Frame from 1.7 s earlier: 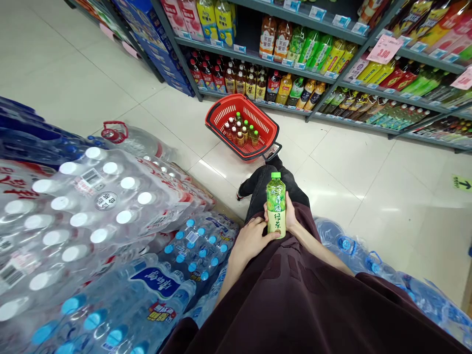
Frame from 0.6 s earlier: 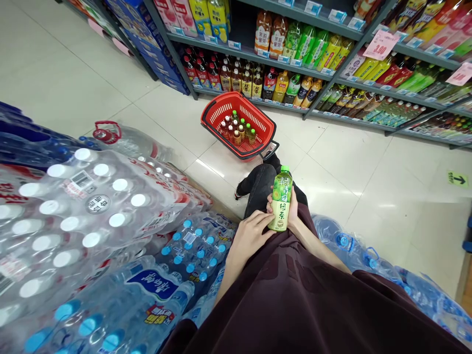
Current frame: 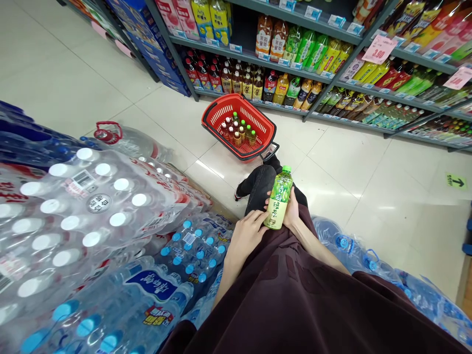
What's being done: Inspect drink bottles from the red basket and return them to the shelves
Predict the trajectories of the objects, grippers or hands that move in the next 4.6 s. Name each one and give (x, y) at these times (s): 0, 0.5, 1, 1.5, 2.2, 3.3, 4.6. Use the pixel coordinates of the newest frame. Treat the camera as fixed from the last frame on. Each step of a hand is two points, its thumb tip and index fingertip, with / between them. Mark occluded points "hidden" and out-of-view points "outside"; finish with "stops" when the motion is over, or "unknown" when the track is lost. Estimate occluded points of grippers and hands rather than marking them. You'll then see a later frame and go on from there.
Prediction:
green tea bottle with green cap: (279, 199) (279, 200) (279, 200) (278, 201) (277, 188) (257, 213) (255, 215)
left hand: (266, 226)/(271, 215) (267, 229)/(274, 211) (269, 229)/(276, 212) (269, 231)/(277, 216) (272, 223)/(258, 196) (246, 232)/(255, 204) unknown
right hand: (292, 185)/(272, 190) (291, 187)/(273, 191) (289, 186)/(272, 193) (288, 186)/(270, 190) (293, 181)/(276, 176) (275, 175)/(240, 183) (265, 179)/(242, 193)

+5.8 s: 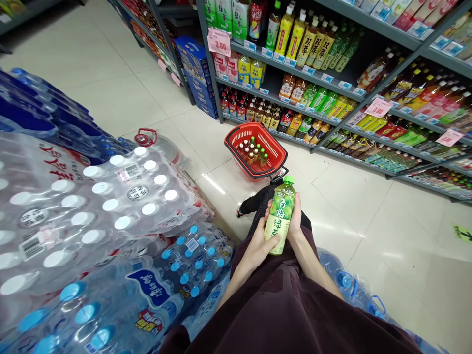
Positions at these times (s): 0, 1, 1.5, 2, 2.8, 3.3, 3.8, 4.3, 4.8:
green tea bottle with green cap: (280, 217) (275, 216) (274, 216) (274, 216) (276, 217) (276, 216) (273, 215) (265, 218) (250, 218)
right hand: (295, 192)/(274, 195) (280, 198)/(275, 193) unknown

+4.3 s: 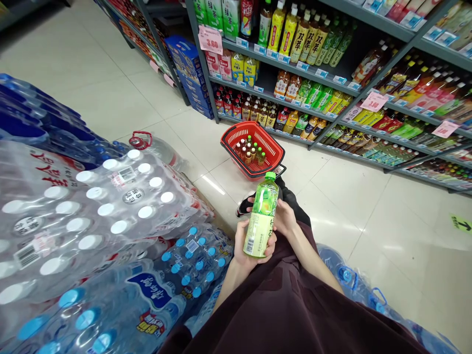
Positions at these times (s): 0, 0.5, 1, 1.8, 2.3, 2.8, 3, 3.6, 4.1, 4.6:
green tea bottle with green cap: (262, 216) (245, 217) (242, 217) (271, 215) (280, 217) (275, 214) (277, 214) (288, 208) (299, 196) (309, 198)
left hand: (250, 217)/(273, 229) (252, 228)/(255, 234) (254, 229)/(252, 234) (270, 231)/(258, 223) (273, 239)/(267, 222) (269, 237)/(259, 220) (269, 236)/(260, 221) (286, 227)/(279, 216) (293, 214)/(284, 199) (285, 207)/(284, 187)
right hand: (277, 198)/(259, 201) (258, 212)/(249, 197) (252, 212)/(246, 196) (278, 197)/(277, 195) (294, 195)/(290, 195) (279, 195)/(285, 196) (280, 194)/(284, 195) (289, 194)/(285, 184) (298, 201)/(300, 188) (304, 196)/(311, 192)

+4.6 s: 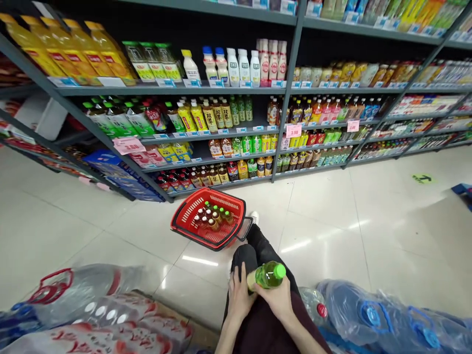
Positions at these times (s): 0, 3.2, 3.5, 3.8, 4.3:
green tea bottle with green cap: (266, 276) (235, 108) (234, 108) (217, 111) hidden
right hand: (255, 284)/(265, 268) (236, 116)/(240, 116) (236, 116)/(240, 113) (223, 133)/(226, 133) (222, 192)/(219, 195)

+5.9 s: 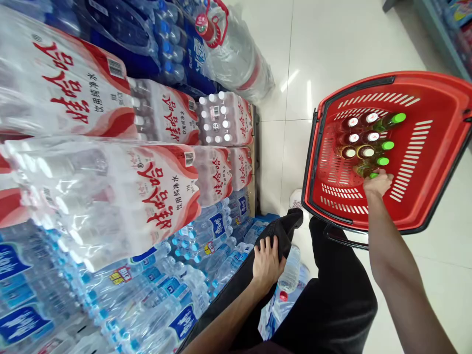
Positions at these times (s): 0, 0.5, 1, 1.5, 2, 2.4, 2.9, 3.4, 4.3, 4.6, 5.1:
green tea bottle with green cap: (367, 171) (340, 195) (327, 272) outside outside outside outside outside outside outside outside
left hand: (281, 255)/(275, 236) (282, 251)/(275, 233) (277, 258)/(271, 237) (243, 345)/(261, 328) outside outside outside outside outside outside unknown
right hand: (366, 177)/(372, 173) (337, 201)/(342, 201) (326, 343)/(331, 346) outside unknown

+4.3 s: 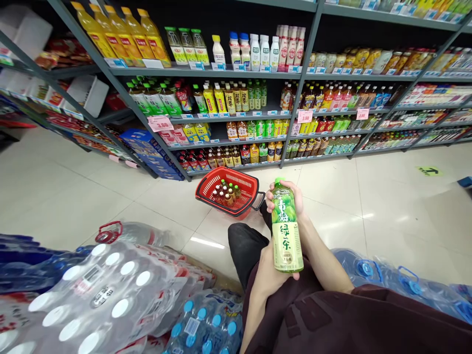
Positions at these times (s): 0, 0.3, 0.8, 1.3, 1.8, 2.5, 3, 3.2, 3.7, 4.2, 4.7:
left hand: (303, 265)/(293, 238) (296, 259)/(282, 230) (298, 258)/(287, 232) (295, 256)/(290, 236) (294, 255)/(288, 246) (296, 256)/(288, 241) (296, 255)/(283, 237) (295, 254)/(282, 238) (293, 253)/(283, 237) (293, 252)/(284, 226) (295, 253)/(286, 226)

